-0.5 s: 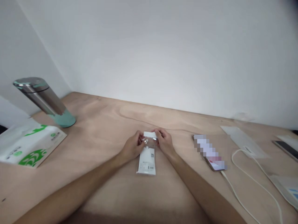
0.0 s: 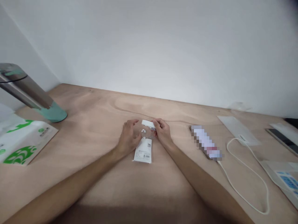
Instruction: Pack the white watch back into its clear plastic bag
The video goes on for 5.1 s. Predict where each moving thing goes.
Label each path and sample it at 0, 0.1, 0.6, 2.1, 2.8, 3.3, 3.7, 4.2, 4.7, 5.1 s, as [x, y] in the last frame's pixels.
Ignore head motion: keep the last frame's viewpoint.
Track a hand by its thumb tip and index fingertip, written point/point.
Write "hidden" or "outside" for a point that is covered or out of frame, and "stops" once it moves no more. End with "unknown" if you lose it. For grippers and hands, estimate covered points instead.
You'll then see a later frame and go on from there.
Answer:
white wristwatch: [149, 124] [148, 127] [146, 132] [143, 126] [144, 126] [145, 126] [144, 126] [147, 122] [145, 125] [144, 128]
left hand: [141, 132]/[139, 121] [141, 133]/[142, 122] [142, 134]/[144, 126] [144, 130]/[140, 123] [144, 129]/[144, 129] [145, 130]/[144, 131] [145, 130]/[143, 131] [145, 132]/[143, 124] [144, 130]/[146, 131] [143, 128]/[141, 128]
right hand: [153, 120]/[151, 122] [151, 121]/[149, 124] [150, 126]/[144, 126] [145, 127]/[143, 124] [144, 128]/[145, 130] [144, 129]/[145, 130] [143, 129]/[143, 130] [146, 125]/[147, 128] [148, 125]/[146, 127] [145, 128]/[148, 131]

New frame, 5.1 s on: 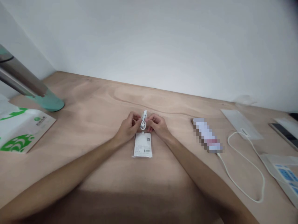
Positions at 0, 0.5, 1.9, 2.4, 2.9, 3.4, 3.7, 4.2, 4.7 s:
clear plastic bag with white label card: [143, 144] [143, 144] [144, 147] [143, 144] [142, 142] [142, 139] [145, 126] [146, 124] [146, 124]
left hand: [143, 119]/[141, 119] [146, 121]/[143, 121] [140, 130]/[145, 124] [139, 128]/[143, 126] [138, 126]/[139, 124] [140, 123]/[139, 119] [139, 121]/[137, 115] [146, 130]/[146, 118] [146, 130]/[146, 119]
right hand: [145, 119]/[148, 122] [147, 117]/[149, 117] [149, 115]/[149, 117] [142, 122]/[142, 124] [142, 122]/[145, 130] [142, 123]/[140, 124] [148, 115]/[150, 109] [151, 114]/[150, 110] [149, 116]/[149, 112]

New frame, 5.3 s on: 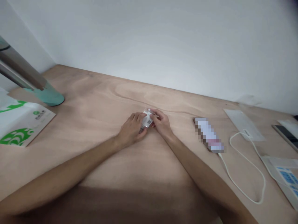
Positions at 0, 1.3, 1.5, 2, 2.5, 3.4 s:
left hand: [146, 128]/[147, 116] [149, 131]/[147, 120] [149, 131]/[148, 120] [149, 131]/[148, 120] [149, 131]/[148, 121] [151, 132]/[149, 121]

